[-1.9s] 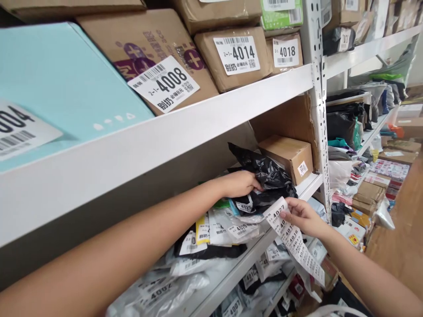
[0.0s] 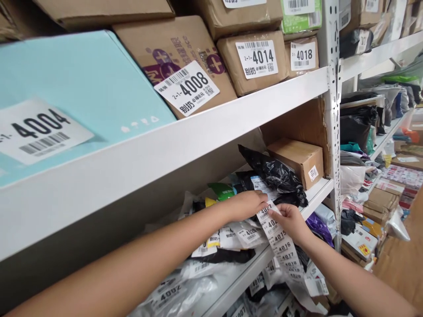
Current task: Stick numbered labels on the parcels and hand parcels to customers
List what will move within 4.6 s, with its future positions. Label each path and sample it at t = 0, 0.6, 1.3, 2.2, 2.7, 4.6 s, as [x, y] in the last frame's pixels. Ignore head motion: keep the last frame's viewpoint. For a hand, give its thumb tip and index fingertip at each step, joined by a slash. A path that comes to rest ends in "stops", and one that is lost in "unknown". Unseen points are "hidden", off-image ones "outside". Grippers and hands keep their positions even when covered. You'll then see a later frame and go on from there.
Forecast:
strip of numbered labels: [284, 249] [301, 260] [283, 228] [270, 220] [284, 242] [401, 261]
white label 4028: [273, 225] [288, 244] [270, 195] [267, 200] [269, 204] [269, 195]
left hand: [268, 206]/[262, 211] [263, 209]/[262, 193] [270, 193]/[261, 197] [264, 199]/[256, 204] [264, 201]/[261, 207] [312, 248]/[308, 240]
right hand: [267, 208]/[275, 218] [290, 236]/[308, 240] [273, 194]/[274, 204] [272, 211]/[272, 218] [285, 229]/[297, 234] [393, 249]/[394, 256]

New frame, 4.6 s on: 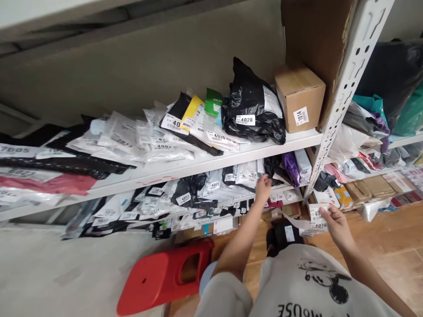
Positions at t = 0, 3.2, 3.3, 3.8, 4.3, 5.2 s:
strip of numbered labels: [319, 218] [260, 197] [260, 198] [259, 199] [264, 184] hidden
right hand: [319, 210]/[319, 214] [264, 183]/[263, 185] [264, 185]/[262, 188] [259, 194]/[261, 191] [274, 185]/[266, 180] [277, 182]/[269, 176]

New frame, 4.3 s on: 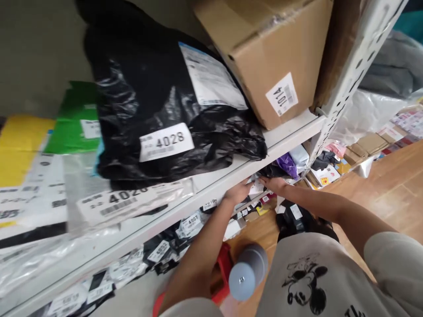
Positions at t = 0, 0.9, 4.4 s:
strip of numbered labels: [258, 187] hidden [261, 201]

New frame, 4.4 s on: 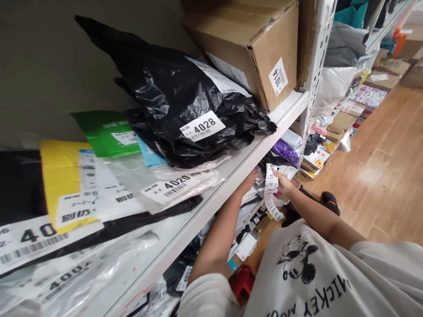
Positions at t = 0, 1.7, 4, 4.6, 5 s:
strip of numbered labels: [272, 190] hidden [281, 183] [279, 184] [280, 187]
left hand: [258, 180]/[260, 180] [262, 174]/[266, 172] [273, 164]/[274, 163] unknown

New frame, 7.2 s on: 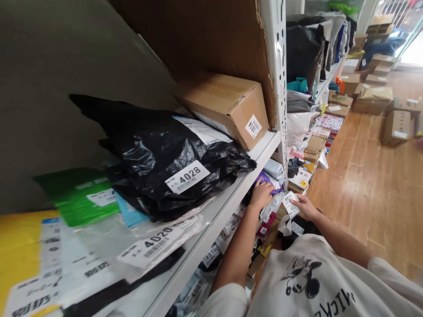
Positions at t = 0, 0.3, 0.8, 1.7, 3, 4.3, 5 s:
strip of numbered labels: [290, 207] [277, 198] [270, 202] [287, 210] [301, 187] [277, 187] [280, 188]
white label 4021: [289, 200] [273, 189] [268, 191] [268, 193] hidden [281, 182] [281, 182]
white label 4005: hidden hidden hidden [289, 214] [301, 191] [279, 188] [279, 188]
left hand: [270, 195]/[278, 192] [263, 200]/[268, 192] [261, 194]/[258, 194] [262, 194]/[256, 197] [291, 174]/[292, 178] [267, 180]/[268, 183] [269, 179]/[268, 182]
right hand: [291, 202]/[288, 202] [273, 188]/[272, 192] [266, 194]/[274, 199] [284, 204]/[289, 208] [300, 183]/[299, 188] [271, 177]/[273, 185] [279, 181]/[281, 189]

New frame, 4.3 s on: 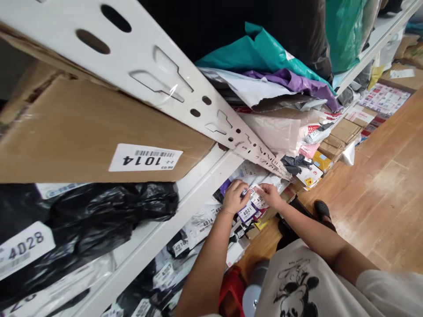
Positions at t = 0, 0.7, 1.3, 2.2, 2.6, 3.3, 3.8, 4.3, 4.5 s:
strip of numbered labels: [259, 200] [262, 202] [289, 209] [337, 283] outside outside [310, 245] [303, 244] [307, 248]
white label 4005: [260, 202] [261, 201] [289, 202] [328, 258] outside [306, 258] [306, 227] [303, 226] [321, 237]
left hand: [249, 190]/[249, 192] [251, 188]/[251, 190] [254, 184]/[255, 178] [333, 278]/[333, 270] outside outside [308, 239]/[306, 243] [301, 223]/[299, 225] [311, 232]/[306, 226]
right hand: [252, 189]/[257, 194] [261, 195]/[267, 201] [291, 200]/[298, 206] [332, 267]/[331, 253] outside unknown

